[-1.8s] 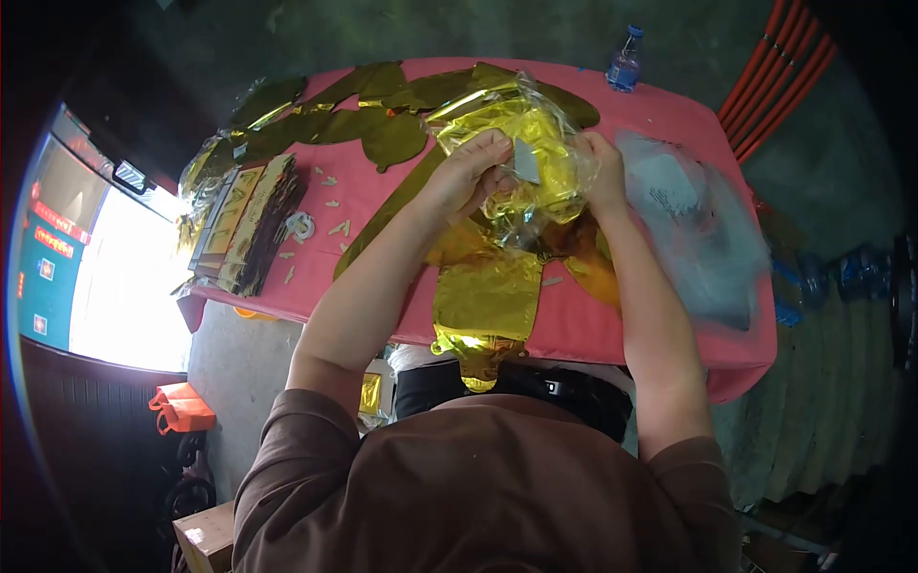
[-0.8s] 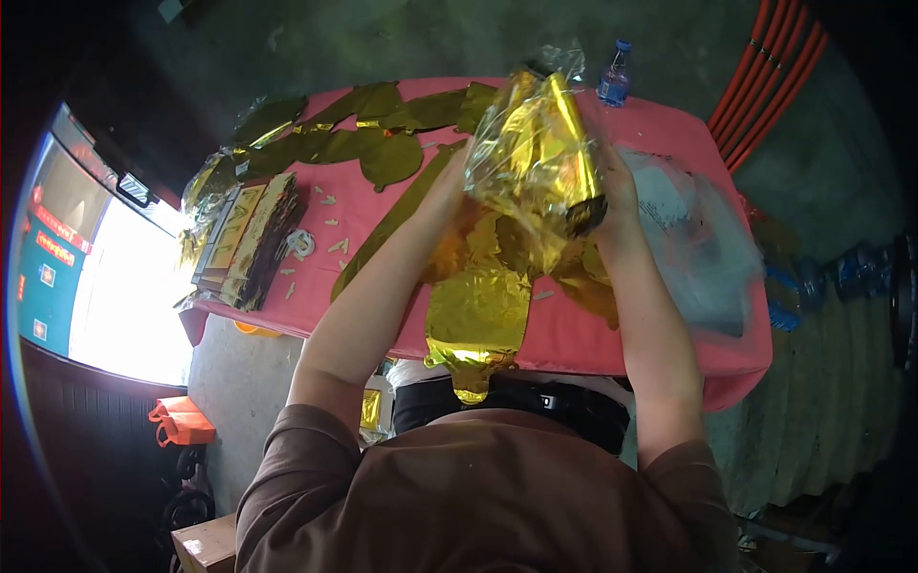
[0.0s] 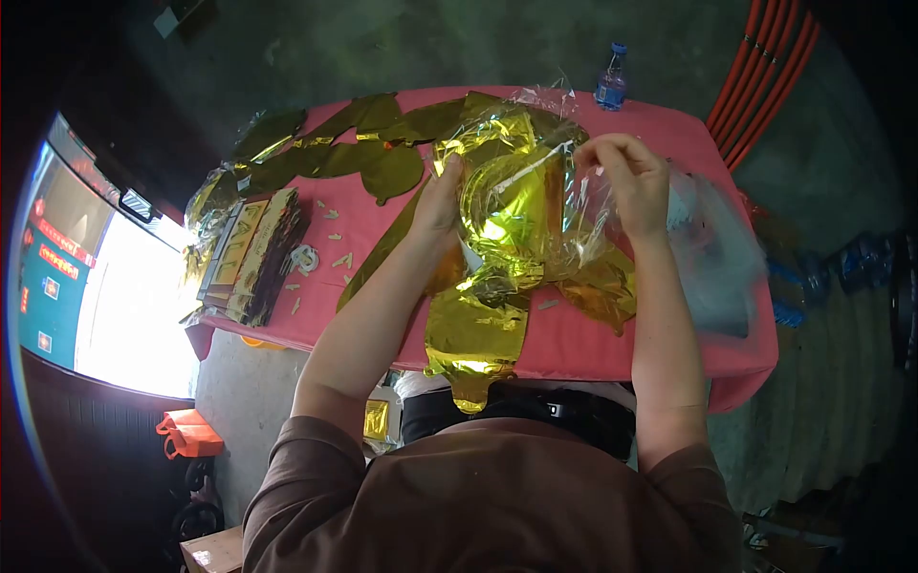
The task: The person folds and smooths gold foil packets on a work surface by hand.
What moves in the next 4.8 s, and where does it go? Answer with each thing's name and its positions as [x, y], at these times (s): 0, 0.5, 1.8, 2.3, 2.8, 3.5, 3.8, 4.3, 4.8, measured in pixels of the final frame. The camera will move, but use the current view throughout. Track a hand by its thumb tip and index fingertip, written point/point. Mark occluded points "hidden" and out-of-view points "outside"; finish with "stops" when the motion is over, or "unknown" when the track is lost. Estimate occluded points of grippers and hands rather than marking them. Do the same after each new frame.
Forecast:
gold foil balloon: [509, 193] [523, 184] [858, 259] [770, 249] [696, 242] [542, 181] [545, 185] [544, 198] [541, 187]
clear plastic wrapper: [552, 193] [573, 222] [721, 459] [705, 440] [705, 440] [702, 387] [722, 442] hidden hidden
left hand: [457, 156]/[482, 160] [470, 151]/[487, 152] [749, 298]/[733, 270] [713, 279]/[708, 247] [686, 243]/[677, 213] [528, 183]/[526, 185] [528, 185]/[525, 189] [532, 192]/[527, 189] [529, 195]/[519, 182]
right hand: [602, 145]/[593, 134] [551, 173]/[553, 156] unknown

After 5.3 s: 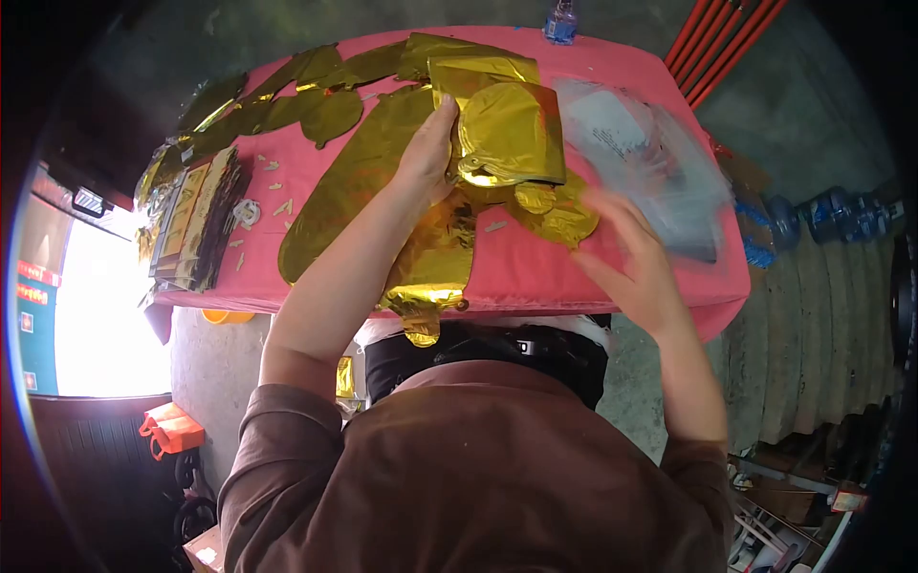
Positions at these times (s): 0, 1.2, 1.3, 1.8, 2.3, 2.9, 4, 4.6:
gold foil balloon: [499, 126] [577, 56] [540, 49] [602, 56] [598, 36] outside [600, 64] [600, 67]
left hand: [447, 95]/[480, 102] [454, 96]/[497, 108] [446, 96]/[490, 106] [375, 63]/[434, 67] outside outside [529, 89]/[530, 74] [527, 89]/[529, 72]
right hand: [585, 253]/[590, 203] [647, 6]/[638, 14] outside [754, 8]/[735, 4] [758, 59]/[751, 53] [718, 44]/[718, 40] [656, 114]/[662, 111] [657, 112]/[661, 107]

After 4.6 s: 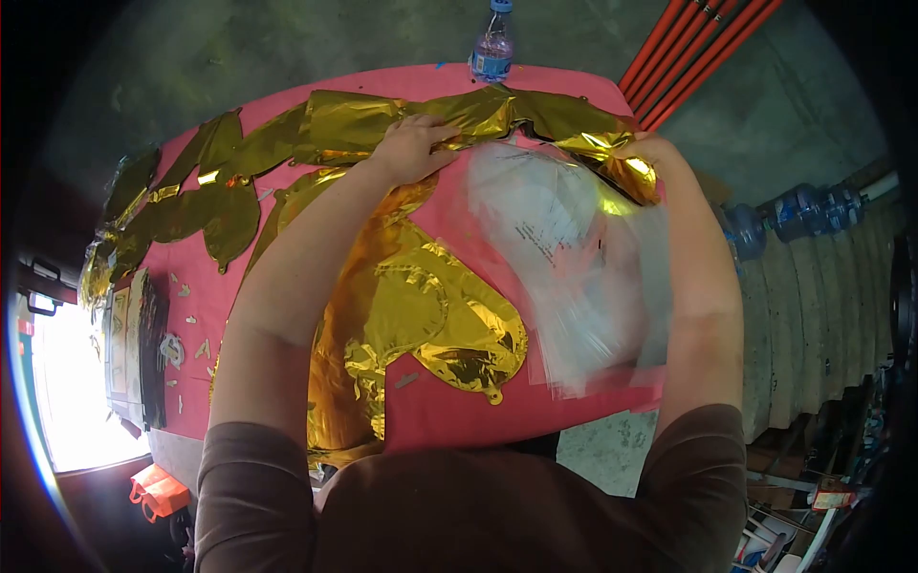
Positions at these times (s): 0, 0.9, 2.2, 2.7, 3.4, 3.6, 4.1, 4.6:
gold foil balloon: [542, 117] [552, 105] [580, 120] [543, 104] [525, 92] stops
clear plastic water bottle: [493, 47] [493, 47] [493, 47] [493, 47] [487, 45] [497, 38] [327, 164] [240, 308]
blue bottle cap: [501, 4] [501, 4] [501, 4] [501, 4] [505, 4] outside [349, 36] [215, 236]
stack of translucent plastic bags: [567, 261] [567, 261] [598, 278] [584, 260] stops
left hand: [451, 156]/[454, 130] [456, 143]/[461, 114] [500, 261]/[516, 201] [433, 270]/[438, 192] [339, 270]/[343, 237] [345, 272]/[347, 243] [354, 274]/[327, 211] [345, 305]/[309, 223]
right hand: [613, 155]/[617, 144] [642, 140]/[658, 126] [673, 245]/[672, 232] [627, 135]/[633, 128] [482, 46]/[513, 36] [499, 30]/[532, 28] [397, 133]/[405, 86] [304, 264]/[313, 194]

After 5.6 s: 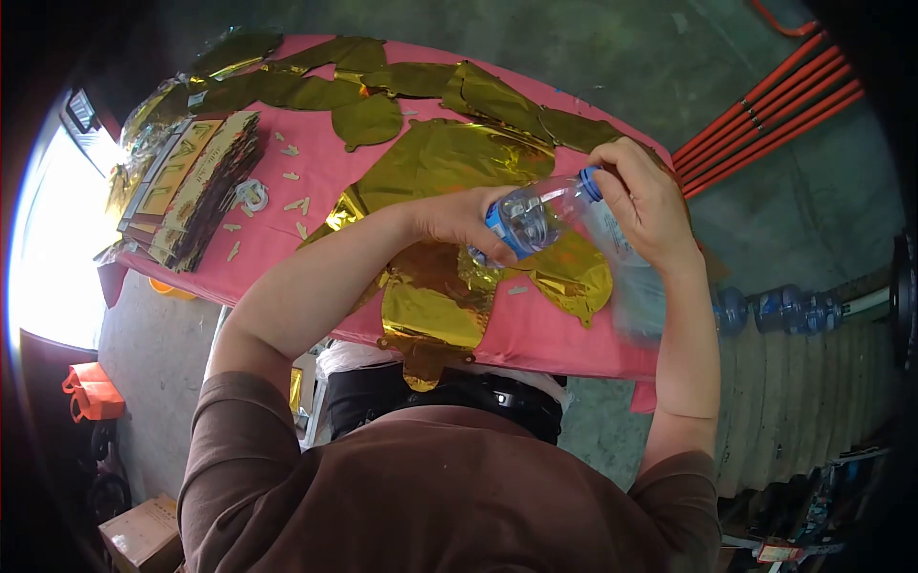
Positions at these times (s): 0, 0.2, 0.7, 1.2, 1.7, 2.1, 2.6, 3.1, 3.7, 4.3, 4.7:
clear plastic water bottle: [534, 218] [537, 214] [534, 226] [545, 237] [682, 389] [775, 409] [832, 439] [865, 459] [830, 446] [592, 250] [579, 245]
blue bottle cap: [592, 183] [597, 174] [605, 188] [726, 219] hidden hidden hidden hidden hidden [784, 275] [733, 256]
left hand: [514, 262]/[538, 217] [518, 262]/[544, 212] [503, 278]/[543, 231] [508, 287]/[552, 228] [619, 357]/[711, 298] [734, 357]/[777, 323] [791, 373]/[847, 343] [844, 376]/[884, 359] [793, 370]/[846, 346] [573, 308]/[581, 231] [555, 299]/[561, 230]
right hand: [601, 171]/[601, 159] [608, 169]/[611, 159] [607, 197]/[601, 173] [663, 224]/[660, 190] [605, 258]/[602, 237] [609, 262]/[603, 240] [613, 269]/[611, 230] [608, 276]/[608, 229] [600, 274]/[600, 240] [720, 241]/[706, 208] [670, 241]/[666, 209]

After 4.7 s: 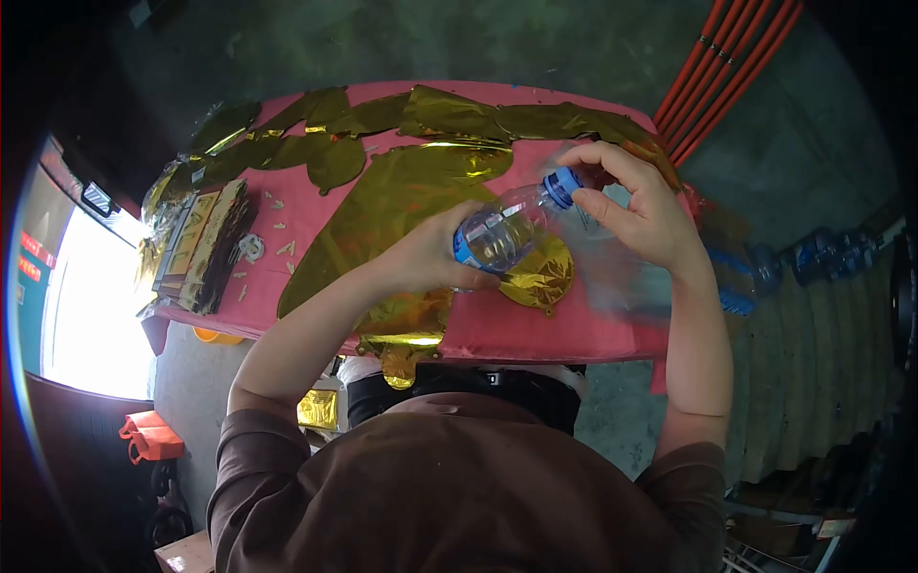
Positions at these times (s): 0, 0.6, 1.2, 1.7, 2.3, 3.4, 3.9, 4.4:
clear plastic water bottle: [503, 229] [511, 229] [504, 252] [515, 194] [510, 202] [515, 142] [518, 102] [554, 63]
blue bottle cap: [562, 185] [566, 189] [566, 202] [572, 160] [557, 165] [524, 125] [542, 72] [587, 35]
left hand: [491, 285]/[494, 220] [497, 283]/[497, 219] [479, 301]/[507, 255] [505, 244]/[490, 180] [506, 255]/[504, 196] [539, 158]/[507, 136] [530, 140]/[509, 99] [453, 203]/[455, 172]
right hand: [578, 198]/[565, 167] [573, 199]/[574, 181] [570, 216]/[569, 190] [564, 139]/[584, 158] [564, 170]/[554, 155] [558, 122]/[567, 131] [526, 118]/[523, 116] [546, 68]/[557, 63]

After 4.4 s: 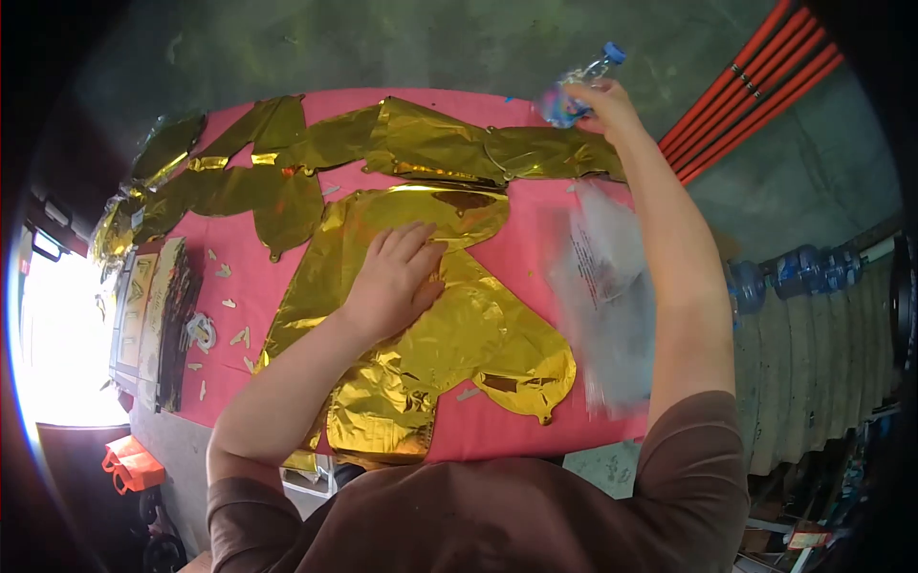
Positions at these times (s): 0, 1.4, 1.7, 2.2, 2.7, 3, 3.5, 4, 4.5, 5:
gold foil balloon: [581, 153] [581, 153] [581, 153] [581, 153] [581, 153] [581, 153] [581, 153] [581, 153] [581, 153] [609, 155]
blue bottle cap: [614, 53] [595, 64] stops
gold foil balloon: [419, 140] [393, 131] [407, 107] [387, 120] [418, 128] [418, 131] [421, 131] [421, 120] [414, 123] [411, 124]
right hand: [561, 93]/[572, 84] [425, 130]/[433, 124] [485, 81]/[487, 88] [441, 141]/[430, 112] [513, 147]/[523, 126] [529, 179]/[538, 176] [545, 166]/[551, 166] [466, 148]/[469, 135] [512, 179]/[517, 163] [574, 170]/[574, 173]

